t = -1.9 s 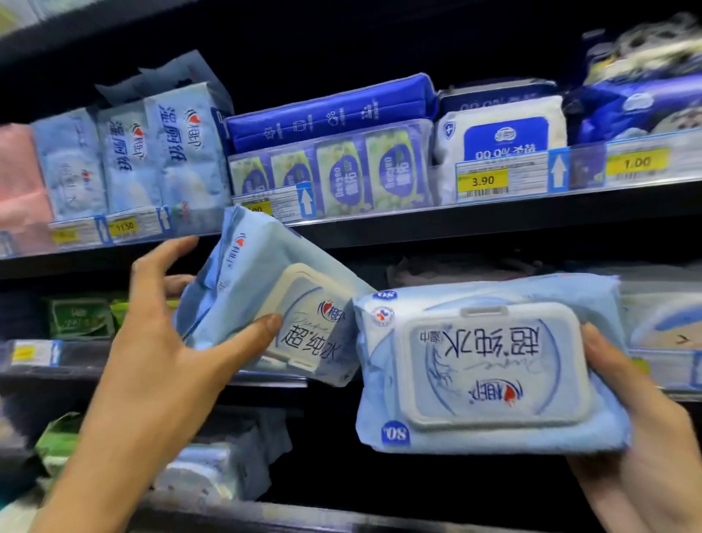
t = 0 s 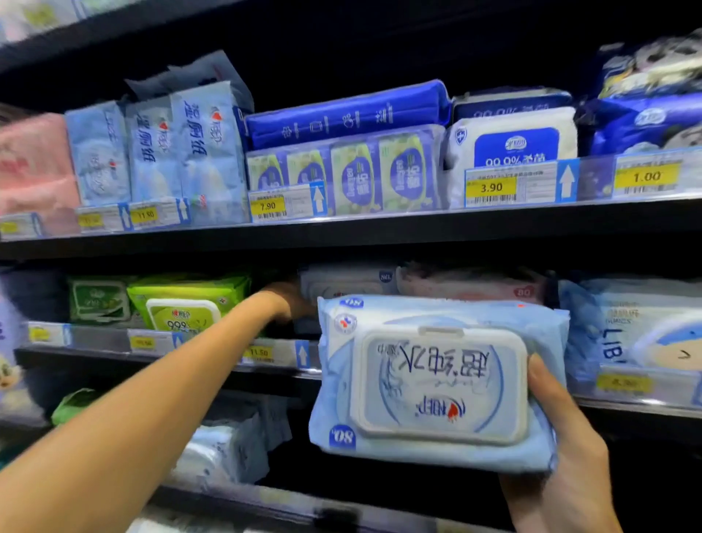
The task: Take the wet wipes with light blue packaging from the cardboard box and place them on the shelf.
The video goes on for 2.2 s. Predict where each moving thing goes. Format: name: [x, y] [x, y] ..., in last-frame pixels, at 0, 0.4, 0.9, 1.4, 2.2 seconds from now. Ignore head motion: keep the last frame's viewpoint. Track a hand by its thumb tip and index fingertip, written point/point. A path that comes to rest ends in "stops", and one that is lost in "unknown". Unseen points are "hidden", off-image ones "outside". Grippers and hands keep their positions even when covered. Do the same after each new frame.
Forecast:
light blue wet wipes pack with white lid: [346, 281] [315, 286] [315, 286] hidden hidden
light blue wet wipes pack with white lid: [439, 382] [419, 366] [354, 324] [342, 338] [309, 319]
left hand: [310, 311]/[298, 303] [353, 338]/[344, 298] [347, 391]/[289, 334] [310, 373]/[280, 254] [275, 327]/[266, 289]
right hand: [575, 366]/[497, 323] [503, 357]/[466, 323] [308, 447]/[366, 318] [365, 445]/[429, 296] [332, 323]/[368, 250]

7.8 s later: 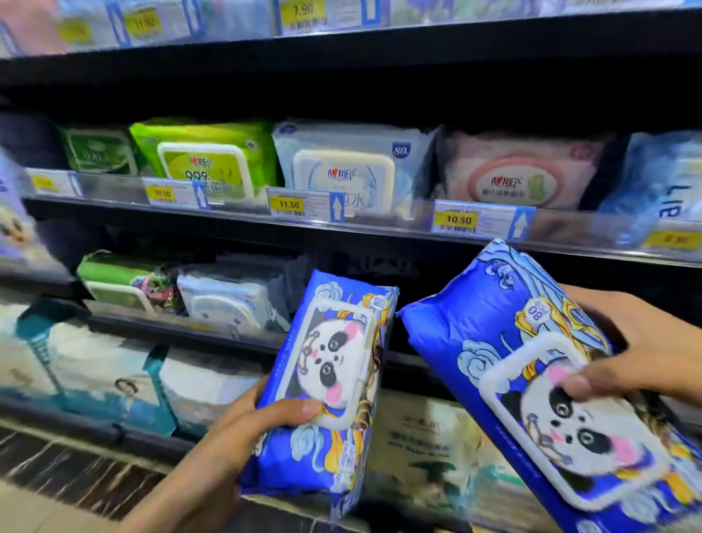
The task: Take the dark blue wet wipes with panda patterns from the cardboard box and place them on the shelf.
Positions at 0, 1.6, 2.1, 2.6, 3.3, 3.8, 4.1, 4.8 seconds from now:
dark blue panda wet wipes pack: [324, 385] [372, 296] [389, 293] [410, 289] [395, 282] hidden hidden hidden
dark blue panda wet wipes pack: [559, 407] [504, 412] [499, 409] [466, 389] [408, 359] [390, 298] [373, 297] [359, 295]
left hand: [327, 461]/[331, 403] [362, 305]/[357, 269] unknown
right hand: [631, 451]/[505, 339] [491, 389]/[460, 339] [497, 385]/[467, 341] [491, 382]/[473, 345] [539, 344]/[470, 330] [458, 300]/[468, 303] [432, 311]/[447, 294] [426, 317]/[427, 270]

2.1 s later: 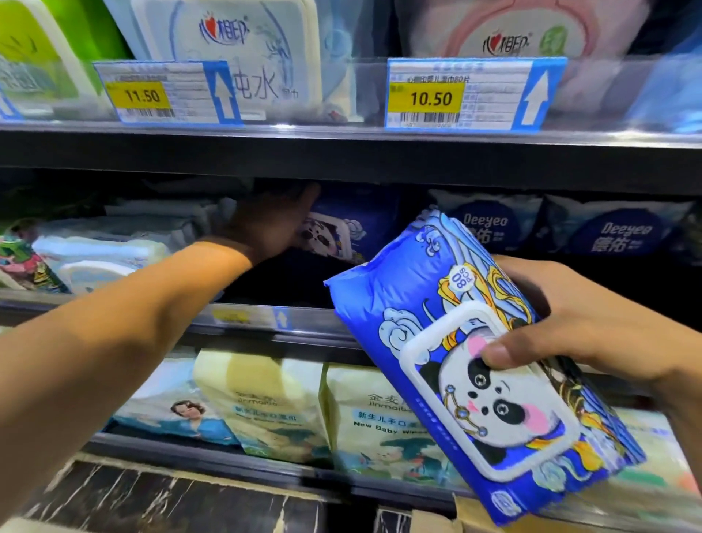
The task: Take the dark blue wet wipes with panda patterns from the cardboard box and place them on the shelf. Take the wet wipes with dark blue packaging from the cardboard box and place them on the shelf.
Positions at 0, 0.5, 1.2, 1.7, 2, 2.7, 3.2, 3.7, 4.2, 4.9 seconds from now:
dark blue panda wet wipes pack: [342, 239] [367, 231] [329, 217] hidden hidden hidden hidden hidden hidden hidden
dark blue panda wet wipes pack: [485, 368] [500, 386] [385, 368] [357, 254] [336, 248] [332, 251] [347, 249] stops
right hand: [494, 367]/[447, 299] [484, 361]/[455, 303] [582, 308]/[452, 284] [434, 241]/[447, 245] [400, 259]/[420, 235] [393, 268]/[392, 205] [577, 388]/[543, 306] outside outside outside

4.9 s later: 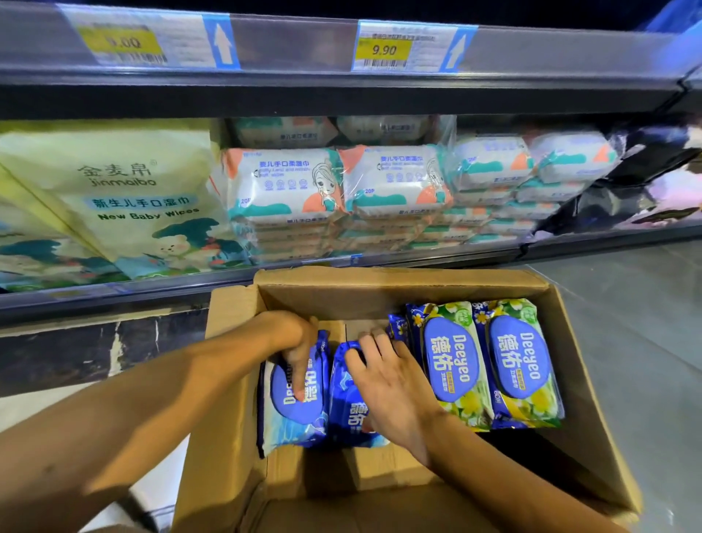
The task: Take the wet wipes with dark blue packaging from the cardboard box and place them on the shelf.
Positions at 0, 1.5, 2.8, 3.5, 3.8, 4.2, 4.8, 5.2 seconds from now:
blue Deeyeo wet wipes pack: [296, 390] hidden outside outside outside outside outside outside
blue Deeyeo wet wipes pack: [356, 396] outside [384, 10] [351, 28] [359, 35] [455, 67] [573, 6] [511, 3]
right hand: [365, 422]/[359, 357] [628, 53]/outside [372, 38]/outside [346, 14]/outside [347, 2]/outside [472, 65]/outside [587, 15]/outside [544, 5]/outside

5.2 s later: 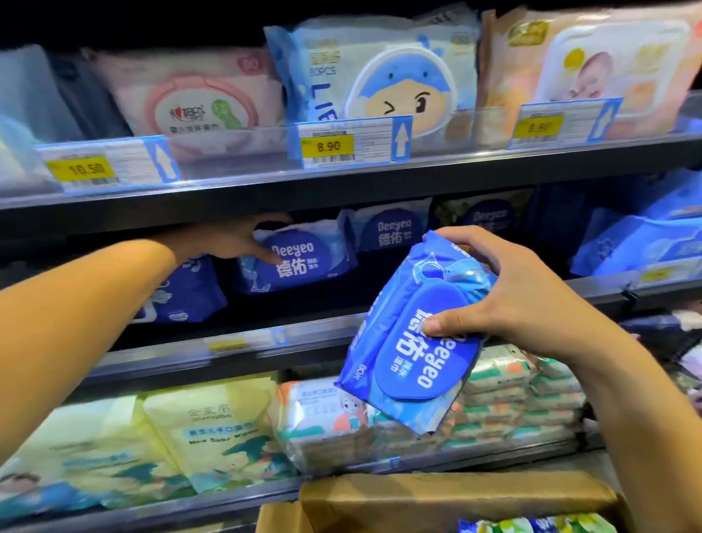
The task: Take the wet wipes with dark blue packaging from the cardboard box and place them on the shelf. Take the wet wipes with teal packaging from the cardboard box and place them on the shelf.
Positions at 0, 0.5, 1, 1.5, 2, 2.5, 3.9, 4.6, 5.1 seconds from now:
blue Deeyeo wet wipes pack: [296, 255] [291, 258] [238, 242] hidden hidden hidden hidden hidden hidden
blue Deeyeo wet wipes pack: [419, 332] [364, 316] [274, 345] [268, 303] [259, 285] [268, 293] [249, 292] stops
green floral Deeyeo wet wipes pack: [499, 526] [499, 526] [499, 526] [499, 526] [499, 526] [499, 526] [499, 526] outside outside
green floral Deeyeo wet wipes pack: [576, 524] [576, 524] [576, 524] [576, 524] [576, 524] [576, 524] [576, 524] outside outside
left hand: [277, 261]/[288, 224] [276, 258]/[287, 236] [282, 362]/[289, 321] [224, 297]/[240, 283] [233, 293]/[234, 276] [246, 308]/[231, 267] outside/[495, 505] outside outside
right hand: [432, 338]/[424, 247] [382, 323]/[380, 238] [344, 267]/[343, 249] [319, 344]/[330, 287] [289, 287]/[325, 244] [293, 298]/[299, 252] outside/[563, 522] outside/[590, 525] outside

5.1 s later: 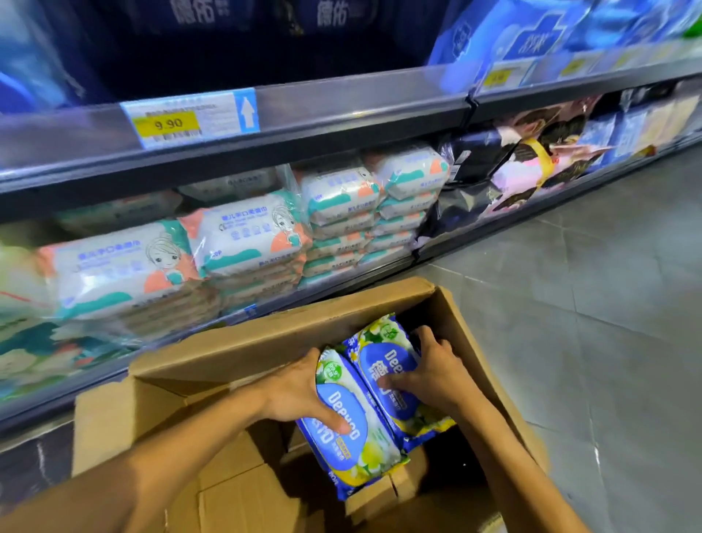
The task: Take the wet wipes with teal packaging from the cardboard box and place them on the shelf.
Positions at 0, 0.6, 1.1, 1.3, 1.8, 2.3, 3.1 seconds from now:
green floral Deeyeo wet wipes pack: [346, 423] [208, 442] hidden hidden outside outside outside
green floral Deeyeo wet wipes pack: [397, 379] [459, 285] outside outside outside [531, 64] [437, 72]
left hand: [348, 432]/[337, 376] [289, 376]/[290, 307] [117, 55]/outside outside outside outside [257, 74]/outside
right hand: [378, 382]/[410, 341] [446, 311]/[444, 261] outside outside outside [511, 7]/outside [416, 34]/[421, 9]

